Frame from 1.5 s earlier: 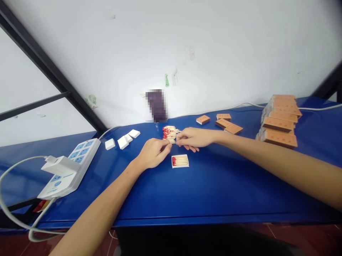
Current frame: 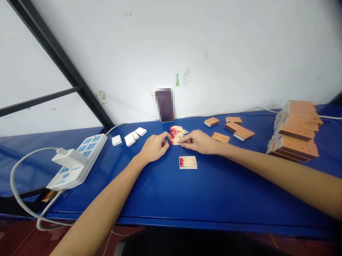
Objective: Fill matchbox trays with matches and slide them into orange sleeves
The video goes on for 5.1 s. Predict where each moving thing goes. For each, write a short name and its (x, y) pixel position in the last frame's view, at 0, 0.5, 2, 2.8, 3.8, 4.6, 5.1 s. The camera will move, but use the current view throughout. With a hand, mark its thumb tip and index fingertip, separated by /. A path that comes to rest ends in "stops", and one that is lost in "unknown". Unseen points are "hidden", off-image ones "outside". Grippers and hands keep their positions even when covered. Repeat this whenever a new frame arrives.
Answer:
left hand: (166, 142)/(171, 140) (167, 143)/(172, 142) (169, 146)/(174, 145) (168, 146)/(173, 145) (169, 149)/(174, 148) (170, 148)/(174, 148) (172, 147)/(174, 148)

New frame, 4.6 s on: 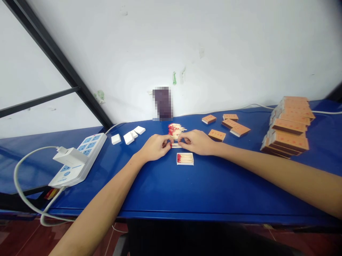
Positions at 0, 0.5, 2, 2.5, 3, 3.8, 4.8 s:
small bunch of red-tipped matches: (176, 144) (176, 145) (176, 146) (176, 147) (176, 137) (182, 142) (180, 152)
right hand: (180, 143)/(181, 145) (180, 143)/(181, 145) (175, 152)/(176, 145) (178, 146)/(178, 148) (185, 144)/(186, 146) (187, 147)/(189, 148) (190, 158)/(198, 156)

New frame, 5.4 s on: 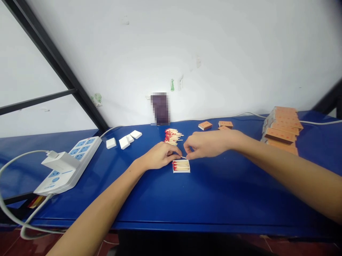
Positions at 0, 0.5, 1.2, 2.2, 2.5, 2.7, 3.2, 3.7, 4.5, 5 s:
white matchbox tray: (181, 166) (182, 166) (181, 167) (183, 169) (183, 168) (183, 158) (184, 159) (184, 157) hidden hidden
orange matchbox sleeve: (213, 140) (213, 140) (213, 140) (213, 140) (209, 147) (201, 161) (195, 156) (191, 153) (188, 155) (223, 104)
left hand: (179, 157)/(183, 159) (182, 163)/(180, 162) (179, 163)/(174, 162) (181, 163)/(178, 160) (181, 176)/(182, 162) (183, 166)/(179, 158) (186, 168)/(180, 159) (183, 155)/(186, 152) (185, 158)/(184, 153) (183, 151)/(184, 152)
right hand: (189, 157)/(196, 158) (186, 159)/(199, 160) (180, 168)/(185, 164) (203, 143)/(206, 139) (209, 152)/(206, 146) (203, 169)/(196, 158) (199, 165)/(191, 154) (196, 159)/(192, 154) (193, 162)/(183, 157) (225, 109)/(231, 103)

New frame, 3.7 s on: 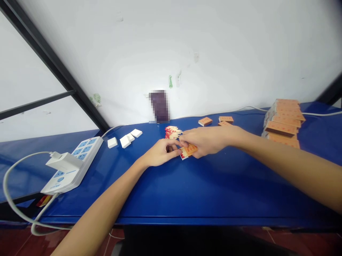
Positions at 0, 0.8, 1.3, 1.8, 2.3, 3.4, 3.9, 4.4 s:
orange matchbox sleeve: (190, 149) (188, 152) (220, 100) (285, 133) (288, 139) stops
left hand: (183, 152)/(186, 149) (185, 155)/(184, 150) (183, 147)/(184, 149) (184, 150)/(184, 151) (184, 151)/(184, 151) (235, 225)/(282, 230) (241, 241)/(254, 236) (252, 255)/(251, 225)
right hand: (196, 155)/(191, 151) (193, 158)/(183, 154) (224, 104)/(229, 98) (288, 138)/(286, 134) (298, 151)/(263, 121) unknown

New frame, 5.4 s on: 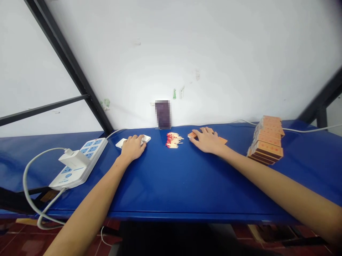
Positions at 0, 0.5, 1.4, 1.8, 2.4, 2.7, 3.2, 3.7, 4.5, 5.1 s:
white matchbox tray: (140, 136) (140, 136) (172, 163) stops
left hand: (145, 142)/(144, 137) (148, 133)/(147, 128) (166, 148)/(169, 149) (164, 150)/(167, 148) (164, 150)/(167, 148) stops
right hand: (190, 137)/(193, 132) (183, 144)/(180, 141) (181, 149)/(182, 149) (178, 147)/(179, 149) (179, 150)/(174, 149) (180, 149)/(173, 148) (180, 150)/(176, 151) (180, 149)/(176, 149) (181, 147)/(177, 150) (181, 148)/(178, 152)

